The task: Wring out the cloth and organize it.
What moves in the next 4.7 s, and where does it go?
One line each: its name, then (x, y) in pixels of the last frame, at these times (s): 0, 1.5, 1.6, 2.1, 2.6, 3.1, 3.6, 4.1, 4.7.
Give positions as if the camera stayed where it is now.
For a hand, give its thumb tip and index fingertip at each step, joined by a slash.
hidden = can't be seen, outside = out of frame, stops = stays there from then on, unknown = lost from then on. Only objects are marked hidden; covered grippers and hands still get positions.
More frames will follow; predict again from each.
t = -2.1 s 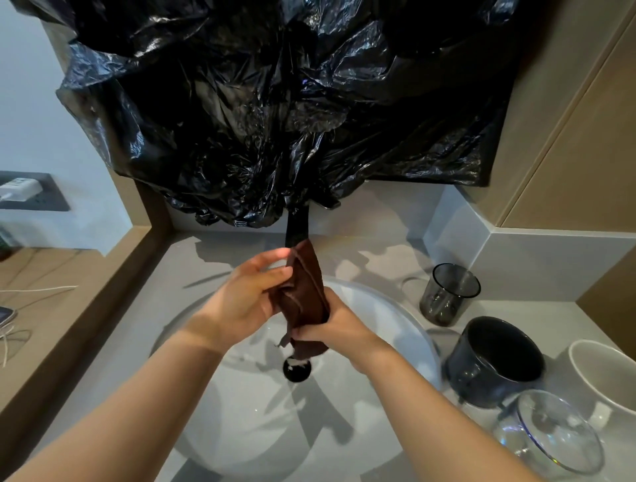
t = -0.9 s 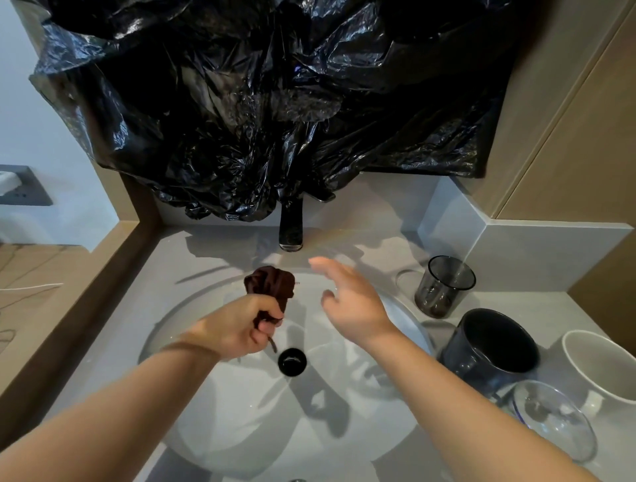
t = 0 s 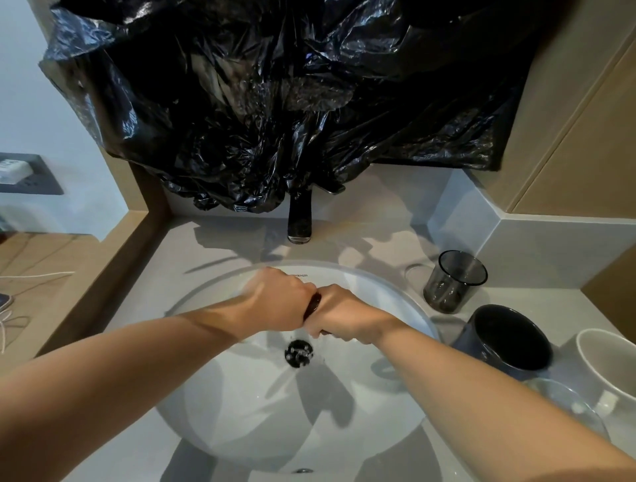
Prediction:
brown cloth: (312, 304) (307, 303) (306, 301) (314, 292) (310, 295) (312, 316) (308, 306) (345, 299) (308, 298)
left hand: (309, 298)/(308, 290) (300, 333)/(296, 323) (299, 321)/(298, 312) (305, 282)/(308, 266) (300, 279)/(305, 268) (304, 304)/(306, 291) (304, 302)/(307, 301) (312, 309)/(312, 301) (275, 277)/(282, 280)
right hand: (320, 332)/(324, 317) (322, 301)/(314, 292) (325, 303)/(316, 288) (323, 305)/(324, 306) (309, 320)/(306, 316) (312, 340)/(314, 326) (302, 311)/(309, 308) (355, 293)/(344, 290) (341, 316)/(352, 301)

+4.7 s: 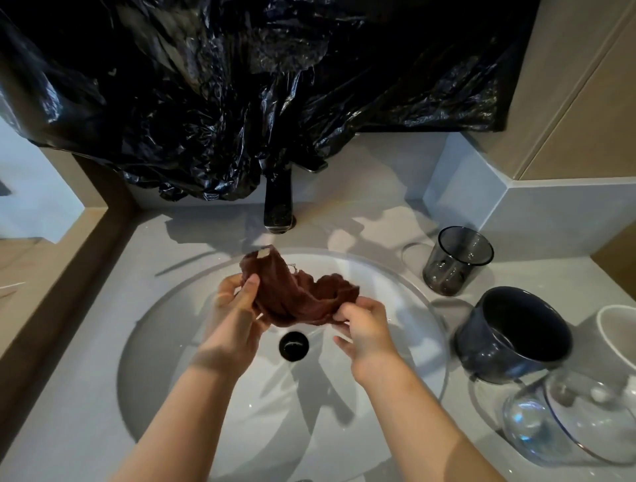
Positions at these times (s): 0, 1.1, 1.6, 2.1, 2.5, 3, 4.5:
brown cloth: (296, 294) (307, 314) (290, 308) (281, 300) (307, 295) (330, 333) (307, 295)
left hand: (257, 274)/(264, 277) (278, 266)/(300, 270) (260, 275)/(291, 281) (260, 276)/(282, 273) (260, 306)/(273, 273) (335, 316)/(325, 252) (271, 262)/(271, 264)
right hand: (335, 310)/(345, 293) (287, 302)/(284, 259) (293, 301)/(301, 286) (288, 324)/(281, 284) (337, 258)/(338, 260) (318, 253)/(314, 261) (333, 267)/(343, 289)

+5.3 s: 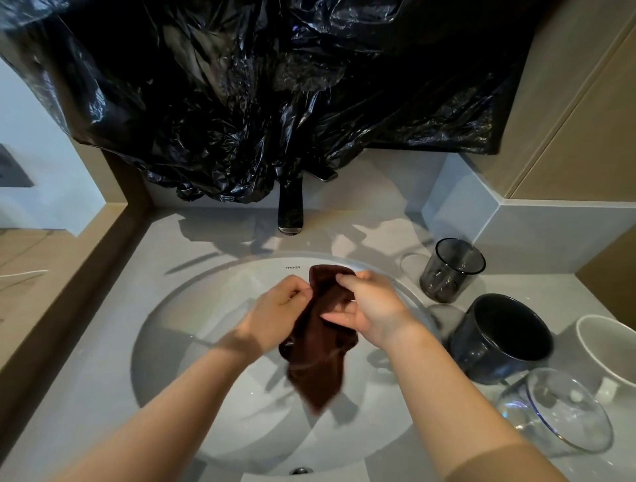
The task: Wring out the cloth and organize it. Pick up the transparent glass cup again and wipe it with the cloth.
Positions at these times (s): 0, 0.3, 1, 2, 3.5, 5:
brown cloth: (320, 336) (305, 321) (309, 320) (383, 411) outside (262, 330)
clear iridescent glass cup: (554, 413) (554, 413) (554, 413) (554, 413) (559, 422) (251, 292)
left hand: (311, 288)/(313, 297) (306, 301)/(310, 294) (294, 285)/(286, 292) (388, 355)/(378, 328) (581, 446)/(548, 426) (256, 238)/(267, 245)
right hand: (333, 277)/(339, 280) (340, 282)/(343, 271) (345, 276)/(349, 277) (447, 352)/(371, 356) outside (271, 241)/(282, 204)

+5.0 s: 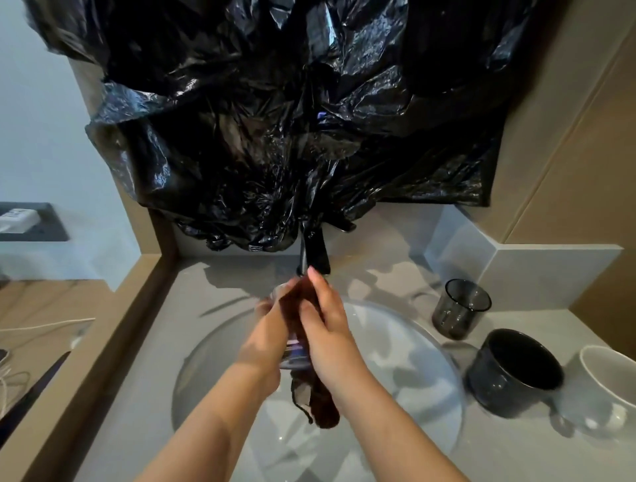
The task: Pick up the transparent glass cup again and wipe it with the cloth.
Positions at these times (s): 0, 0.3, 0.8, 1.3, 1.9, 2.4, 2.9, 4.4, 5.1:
brown cloth: (310, 368) (310, 365) (325, 310) (330, 329) (348, 314) (326, 296) (317, 296) (338, 298) (339, 308)
clear iridescent glass cup: (291, 333) (292, 309) (309, 325) (307, 311) (323, 323) (311, 325) (301, 325) (313, 329) (314, 338)
left hand: (297, 284)/(303, 290) (310, 262)/(305, 280) (312, 270)/(320, 284) (314, 268)/(318, 277) (321, 264)/(335, 286) (305, 263)/(318, 281) (318, 266)/(312, 281) (327, 292)/(342, 318) (324, 298)/(340, 318)
right hand: (312, 287)/(323, 254) (308, 293)/(316, 257) (327, 276)/(336, 250) (336, 279)/(351, 247) (355, 266)/(313, 275) (332, 284)/(342, 252) (311, 292)/(321, 250) (330, 310)/(329, 291) (328, 322)/(325, 299)

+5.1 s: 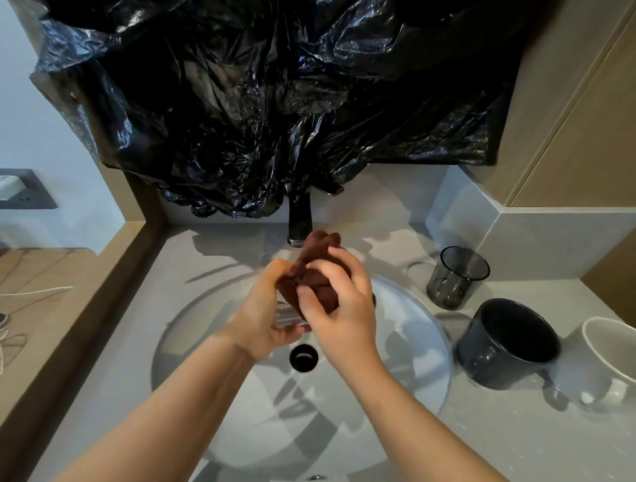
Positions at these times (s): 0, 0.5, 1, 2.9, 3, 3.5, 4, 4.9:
brown cloth: (312, 275) (337, 289) (333, 280) (325, 298) (323, 294) (308, 323) (316, 314) (324, 287)
clear iridescent glass cup: (288, 306) (309, 284) (314, 293) (294, 289) (296, 291) (287, 303) (285, 291) (299, 282)
left hand: (300, 265)/(316, 286) (295, 260)/(308, 270) (304, 263)/(307, 261) (289, 245)/(317, 271) (301, 257)/(308, 264) (298, 268)/(301, 292) (311, 259)/(299, 264) (283, 243)/(311, 269)
right hand: (299, 289)/(299, 266) (340, 257)/(329, 251) (332, 240)/(303, 253) (312, 270)/(315, 276) (313, 264)/(316, 272) (282, 348)/(272, 304) (291, 279)/(281, 289) (296, 281)/(295, 282)

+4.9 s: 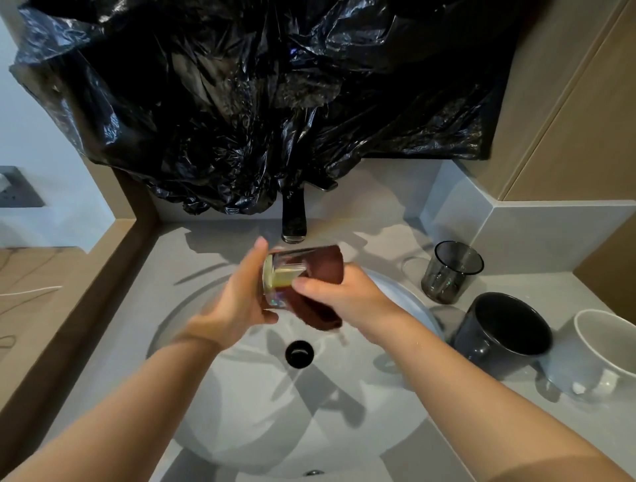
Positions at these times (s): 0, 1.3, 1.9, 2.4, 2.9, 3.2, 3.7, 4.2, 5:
brown cloth: (318, 283) (297, 295) (297, 289) (308, 286) (314, 283) (327, 286) (334, 282) (330, 289) (334, 294)
clear iridescent glass cup: (293, 278) (278, 293) (267, 287) (287, 277) (296, 274) (292, 273) (303, 280) (294, 284) (302, 293)
left hand: (277, 239)/(305, 265) (264, 256)/(288, 300) (259, 257)/(275, 291) (271, 237)/(282, 262) (279, 233)/(299, 270) (292, 253)/(298, 251) (305, 256)/(304, 256) (295, 255)/(302, 269) (318, 318)/(302, 274)
right hand: (290, 277)/(288, 278) (262, 296)/(271, 296) (275, 307)/(280, 267) (271, 289)/(271, 280) (280, 293)/(284, 283) (299, 258)/(296, 266) (319, 242)/(317, 261) (304, 256)/(304, 272) (317, 250)/(317, 272)

